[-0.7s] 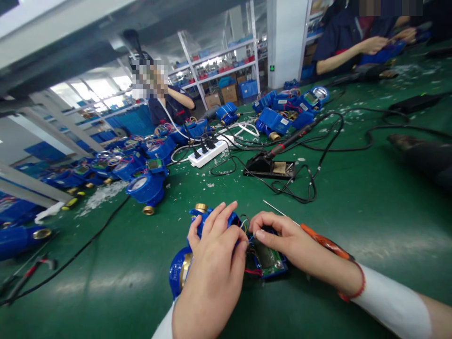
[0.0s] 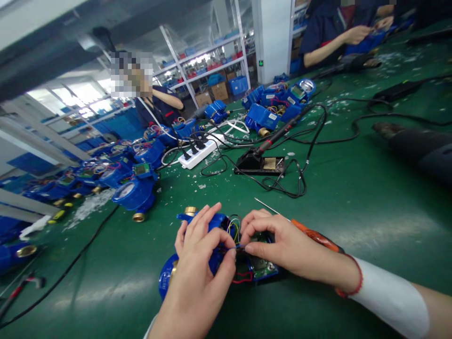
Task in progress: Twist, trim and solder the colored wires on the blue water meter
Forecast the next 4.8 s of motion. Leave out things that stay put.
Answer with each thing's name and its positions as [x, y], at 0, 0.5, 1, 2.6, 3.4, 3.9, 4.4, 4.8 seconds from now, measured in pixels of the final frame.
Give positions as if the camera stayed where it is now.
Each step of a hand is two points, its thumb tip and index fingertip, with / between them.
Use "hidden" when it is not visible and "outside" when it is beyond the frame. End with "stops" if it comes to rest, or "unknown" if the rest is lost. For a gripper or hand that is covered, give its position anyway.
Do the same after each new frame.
blue water meter with colored wires: [199, 254] [201, 255] [202, 258] [196, 270] [195, 273] [198, 272] [186, 278] [191, 277]
LCD circuit board in blue frame: [263, 262] [266, 261] [268, 271] [267, 292] [260, 264] [258, 288] [256, 316] [261, 319]
left hand: [223, 248]/[232, 255] [223, 243]/[232, 250] [229, 245]/[236, 249] [238, 292]/[237, 270] [245, 287]/[242, 283] [238, 299]/[243, 299] [213, 320]/[219, 324] [220, 306]/[219, 303]
right hand: [244, 249]/[246, 251] [246, 243]/[248, 245] [243, 246]/[244, 249] [260, 271]/[248, 272] [275, 309]/[253, 307] [233, 279]/[235, 292] [221, 289]/[224, 300] [223, 282]/[230, 294]

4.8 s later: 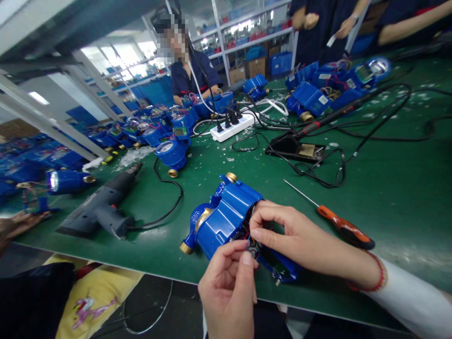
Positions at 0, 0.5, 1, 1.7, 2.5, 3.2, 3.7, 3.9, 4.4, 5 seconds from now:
LCD circuit board in blue frame: [282, 265] [284, 266] [286, 269] [287, 271] [286, 270] [287, 267] [287, 259] [282, 261] [281, 259] [286, 248]
left hand: [248, 246]/[245, 245] [249, 241]/[250, 251] [250, 243]/[252, 249] [260, 251]/[252, 258] [259, 252]/[253, 258] [263, 263]/[256, 266] [263, 269]/[273, 264] [255, 269]/[267, 261] [246, 224]/[261, 217] [250, 219]/[254, 224]
right hand: [252, 231]/[258, 240] [252, 234]/[258, 243] [251, 233]/[260, 243] [255, 242]/[261, 248] [256, 241]/[259, 248] [279, 217]/[270, 224] [280, 234]/[275, 236] [269, 224]/[263, 221] [268, 219]/[268, 233] [285, 213]/[285, 226]

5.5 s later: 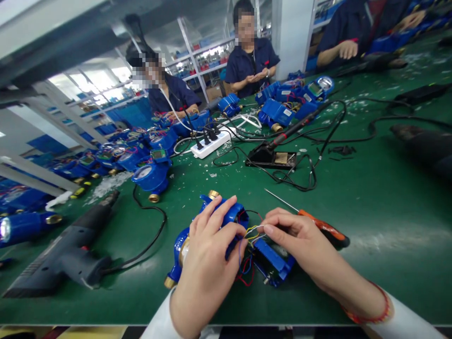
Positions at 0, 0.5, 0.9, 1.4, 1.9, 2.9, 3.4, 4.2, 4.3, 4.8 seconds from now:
blue water meter with colored wires: [209, 239] [207, 238] [207, 238] [208, 238] [209, 237] [209, 242] [210, 239] [205, 250] stops
LCD circuit board in blue frame: [273, 260] [273, 260] [273, 260] [273, 260] [273, 260] [263, 250] [258, 213] [255, 222] stops
left hand: [237, 236]/[245, 239] [238, 235]/[249, 242] [239, 235]/[249, 242] [237, 234]/[248, 239] [235, 237]/[246, 239] [209, 235]/[215, 218] [211, 247]/[213, 212] [207, 190]/[221, 168] [218, 199]/[237, 177] [204, 208]/[205, 216]
right hand: [261, 226]/[261, 236] [261, 234]/[264, 248] [254, 229]/[257, 240] [258, 228]/[258, 240] [267, 223]/[269, 223] [264, 239]/[266, 241] [253, 192]/[259, 197] [259, 204]/[257, 206] [261, 205]/[258, 207] [255, 198]/[255, 204]

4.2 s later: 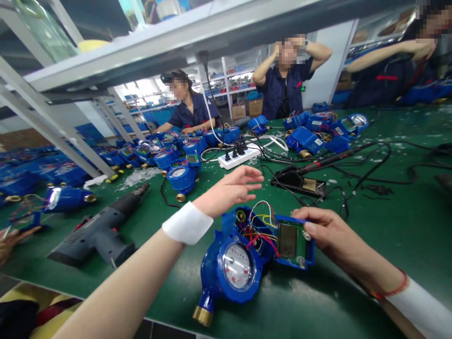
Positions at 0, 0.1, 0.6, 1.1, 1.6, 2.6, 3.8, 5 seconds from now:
LCD circuit board in blue frame: [293, 243] [293, 241] [291, 239] [294, 240] [294, 241] [277, 242] stops
left hand: [251, 201]/[264, 183] [258, 212]/[277, 195] [247, 218]/[245, 225] [248, 216]/[244, 228] [247, 218]/[246, 215] [247, 223]/[245, 229] [246, 226]/[244, 235] [246, 235]/[246, 239]
right hand: [301, 225]/[293, 227] [302, 226]/[293, 229] [295, 218]/[290, 224] [301, 223]/[295, 228] [302, 225]/[295, 230] [290, 215]/[286, 209] [251, 223]/[251, 234] [253, 231]/[254, 242]

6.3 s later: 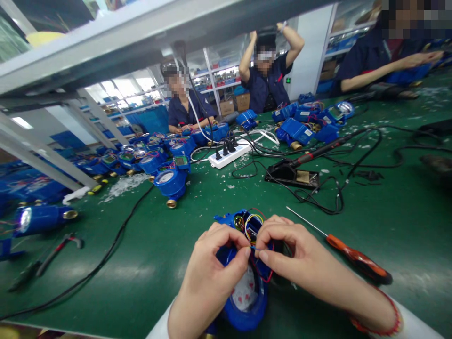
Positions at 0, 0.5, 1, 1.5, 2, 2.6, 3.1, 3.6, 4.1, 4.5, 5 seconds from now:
left hand: [245, 248]/[247, 255] [243, 239]/[250, 250] [246, 234]/[249, 251] [249, 239]/[245, 253] [248, 251]/[247, 262] [245, 251]/[246, 259] [249, 255]/[248, 259] [247, 256]/[247, 260] [239, 255]/[240, 264] [240, 258]/[241, 267] [242, 257]/[242, 262]
right hand: [260, 251]/[264, 262] [259, 242]/[258, 251] [260, 241]/[258, 249] [261, 245]/[254, 248] [260, 248]/[255, 258] [253, 250]/[256, 264] [255, 251]/[256, 265] [258, 252]/[255, 264] [253, 254]/[252, 262] [254, 254]/[254, 266] [255, 250]/[255, 262]

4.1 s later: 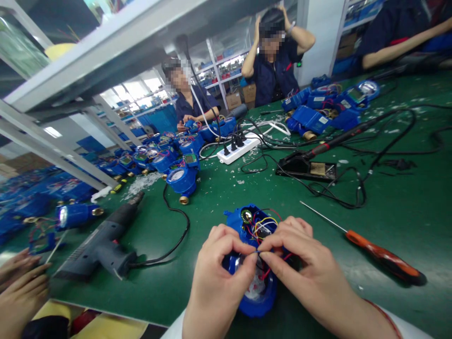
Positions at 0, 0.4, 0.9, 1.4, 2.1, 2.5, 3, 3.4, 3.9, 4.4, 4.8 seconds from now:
blue water meter with colored wires: [253, 269] [254, 271] [255, 271] [255, 269] [256, 269] [257, 269] [257, 270] [257, 270] [259, 271] [262, 273] [254, 270]
left hand: [251, 251]/[253, 260] [252, 253]/[254, 263] [255, 252]/[255, 257] [256, 252]/[255, 257] [256, 252]/[258, 261] [260, 249]/[260, 258] [260, 250]/[259, 260] [260, 248]/[258, 259] [263, 246]/[259, 259] [263, 247]/[260, 258] [264, 252]/[265, 257]
right hand: [265, 250]/[264, 258] [267, 250]/[266, 261] [267, 245]/[268, 258] [266, 246]/[267, 258] [267, 245]/[269, 258] [266, 244]/[270, 256] [265, 246]/[270, 259] [264, 246]/[269, 260] [265, 244]/[270, 259] [268, 244]/[273, 258] [276, 247]/[281, 263]

